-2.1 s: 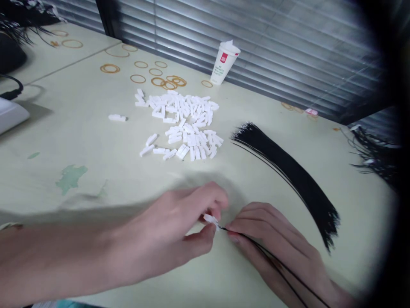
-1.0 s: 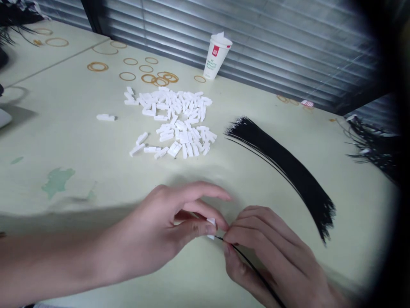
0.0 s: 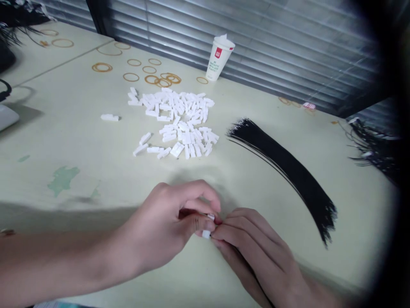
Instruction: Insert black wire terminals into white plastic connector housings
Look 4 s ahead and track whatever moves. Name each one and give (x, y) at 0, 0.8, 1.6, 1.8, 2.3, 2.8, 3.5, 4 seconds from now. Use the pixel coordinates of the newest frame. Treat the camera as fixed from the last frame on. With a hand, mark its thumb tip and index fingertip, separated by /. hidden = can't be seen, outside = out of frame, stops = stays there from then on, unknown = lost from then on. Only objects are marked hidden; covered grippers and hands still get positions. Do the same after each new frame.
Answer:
white plastic connector housing: (208, 228) (217, 215) (209, 202) (206, 197) (203, 185) (204, 178) (213, 209) (218, 216)
black wire with terminal: (275, 281) (287, 283) (303, 281) (311, 263) (307, 289) (154, 271) (238, 283) (253, 288)
black wire with terminal: (276, 281) (289, 282) (304, 278) (313, 259) (312, 272) (156, 271) (239, 283) (258, 289)
black wire with terminal: (284, 177) (284, 177) (284, 177) (290, 183) (299, 194) (300, 226) (305, 268) (317, 256)
left hand: (210, 219)/(214, 221) (215, 217)/(223, 224) (215, 208)/(215, 204) (213, 200)/(212, 200) (203, 188)/(215, 181) (199, 179)/(213, 177) (217, 204)/(219, 211) (218, 213)/(220, 217)
right hand: (224, 241)/(214, 245) (226, 225)/(220, 227) (234, 222)/(222, 208) (255, 182)/(247, 164) (252, 169)/(249, 170) (254, 190)/(242, 179) (232, 226)/(222, 221) (241, 238)/(235, 243)

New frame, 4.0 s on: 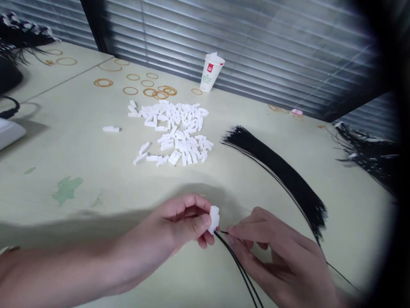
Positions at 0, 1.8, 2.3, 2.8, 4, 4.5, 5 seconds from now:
white plastic connector housing: (214, 219) (218, 222) (219, 225) (212, 211) (206, 208) (207, 211) (207, 212)
black wire with terminal: (247, 284) (241, 286) (236, 294) (237, 294) (258, 288) (252, 281) (245, 282)
black wire with terminal: (251, 284) (248, 289) (237, 294) (244, 294) (259, 289) (254, 281) (247, 283)
black wire with terminal: (298, 248) (300, 228) (301, 228) (286, 220) (287, 214) hidden hidden
black wire with terminal: (283, 186) (283, 186) (283, 186) hidden (285, 203) (291, 206) (297, 210)
left hand: (214, 216)/(216, 220) (218, 217)/(219, 224) (219, 216)/(221, 224) (212, 206)/(217, 203) (208, 202)/(208, 203) (210, 206)/(211, 209) (208, 207)/(211, 211)
right hand: (237, 239)/(230, 243) (254, 273)/(224, 250) (245, 274)/(220, 257) (245, 190)/(234, 191) (226, 221)/(218, 224) unknown

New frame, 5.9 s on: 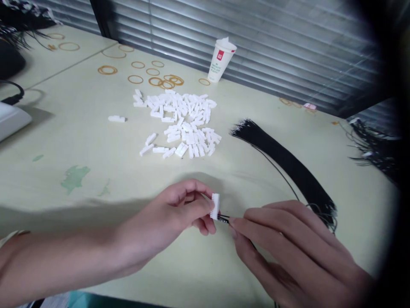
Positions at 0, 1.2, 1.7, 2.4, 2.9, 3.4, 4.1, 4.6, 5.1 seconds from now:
white plastic connector housing: (215, 206) (217, 211) (218, 211) (211, 217) (218, 229) (215, 219) (215, 215) stops
black wire with terminal: (309, 204) (300, 206) (298, 206) (295, 212) (303, 237) (300, 230) (301, 229) (302, 212) (302, 213)
left hand: (217, 199)/(216, 203) (227, 209)/(226, 200) (227, 208)/(227, 196) (219, 213)/(213, 213) (226, 226)/(222, 230) (220, 216)/(217, 221) (214, 212)/(216, 217) (216, 213)/(217, 217) (219, 212)/(219, 213)
right hand: (239, 229)/(237, 244) (242, 233)/(231, 231) (242, 237)/(229, 237) (235, 230)/(223, 234) (250, 234)/(246, 241) (253, 233)/(247, 234) (247, 230)/(243, 233) (240, 229)/(238, 235) (241, 226)/(237, 234)

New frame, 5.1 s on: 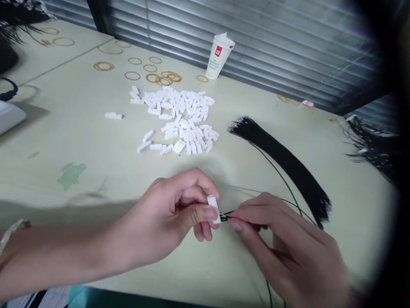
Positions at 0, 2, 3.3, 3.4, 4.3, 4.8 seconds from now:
black wire with terminal: hidden hidden (274, 280) (274, 282) (280, 276) (283, 284)
black wire with terminal: hidden hidden (276, 281) (276, 283) (281, 276) (285, 285)
black wire with terminal: hidden hidden (299, 225) (290, 226) hidden hidden
black wire with terminal: (295, 206) (285, 196) (303, 223) (294, 229) hidden hidden
black wire with terminal: (285, 180) (285, 180) (307, 202) (310, 205) (299, 238) (298, 241)
left hand: (215, 207)/(215, 207) (197, 214)/(211, 222) (205, 207)/(212, 213) (207, 208)/(213, 212) (209, 207)/(214, 210) (204, 209)/(212, 214)
right hand: (236, 221)/(233, 228) (243, 248)/(226, 255) unknown

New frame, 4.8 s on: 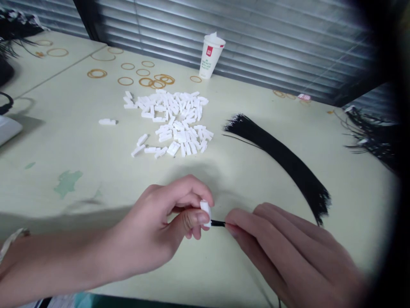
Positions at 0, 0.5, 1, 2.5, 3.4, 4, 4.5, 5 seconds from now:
white plastic connector housing: (206, 213) (204, 215) (205, 216) (191, 182) (193, 194) (194, 197) (195, 203) (194, 194)
black wire with terminal: (276, 283) (280, 292) (285, 301) (258, 279) (235, 269) (236, 271) (237, 284) (244, 277)
black wire with terminal: (278, 284) (282, 293) (287, 303) (260, 280) (237, 268) (238, 270) (239, 283) (247, 277)
black wire with terminal: hidden hidden (321, 262) hidden hidden hidden hidden (273, 256)
black wire with terminal: (291, 238) (294, 242) (338, 247) hidden hidden hidden hidden hidden
black wire with terminal: hidden hidden hidden (339, 235) (289, 221) (287, 215) (290, 215) (292, 203)
left hand: (198, 210)/(206, 215) (192, 216)/(205, 220) (199, 208)/(211, 215) (195, 180)/(195, 181) (196, 192)/(196, 195) (198, 196)/(196, 197) (203, 201)/(198, 202) (199, 193)/(197, 194)
right hand: (243, 248)/(224, 224) (240, 250)/(221, 219) (272, 165)/(253, 187) (224, 163)/(210, 153) (213, 198)/(208, 199) (213, 203)/(207, 196) (215, 210)/(207, 201) (232, 164)/(218, 166)

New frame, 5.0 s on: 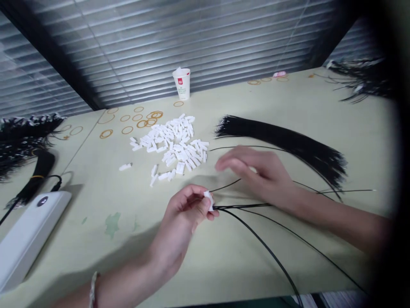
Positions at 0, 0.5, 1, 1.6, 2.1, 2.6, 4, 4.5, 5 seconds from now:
white plastic connector housing: (209, 201) (212, 203) (210, 201) (210, 203) (209, 204) (212, 210) (209, 203) (210, 202) (211, 205)
black wire with terminal: (274, 258) (279, 261) (278, 257) (271, 252) (269, 254) (272, 264) (269, 255) (264, 250) (273, 257)
black wire with terminal: (276, 258) (280, 261) (280, 256) (272, 249) (271, 252) (273, 261) (270, 255) (266, 250) (274, 255)
black wire with terminal: (291, 232) (297, 235) hidden hidden hidden hidden (293, 243) hidden hidden
black wire with terminal: (288, 181) (283, 183) (292, 175) (285, 172) (282, 174) (284, 175) (279, 174) (279, 177) hidden
black wire with terminal: (285, 151) (282, 151) (290, 196) (288, 192) (291, 184) (292, 185) (283, 182) (289, 185) hidden
black wire with terminal: hidden hidden hidden hidden hidden hidden (298, 146) (283, 204) (290, 198)
left hand: (212, 199)/(211, 200) (214, 199)/(212, 201) (212, 200)/(210, 198) (212, 200)/(210, 199) (213, 201)/(211, 201) (218, 206)/(213, 206) (213, 199)/(209, 202) (214, 202)/(209, 198) (214, 204)/(211, 199)
right hand: (228, 166)/(219, 170) (232, 147)/(229, 148) (232, 200)/(224, 201) (235, 194)/(234, 199) (230, 200)/(239, 212) (232, 205)/(236, 218) (263, 123)/(254, 110) (236, 199)/(219, 203) (234, 197)/(226, 200)

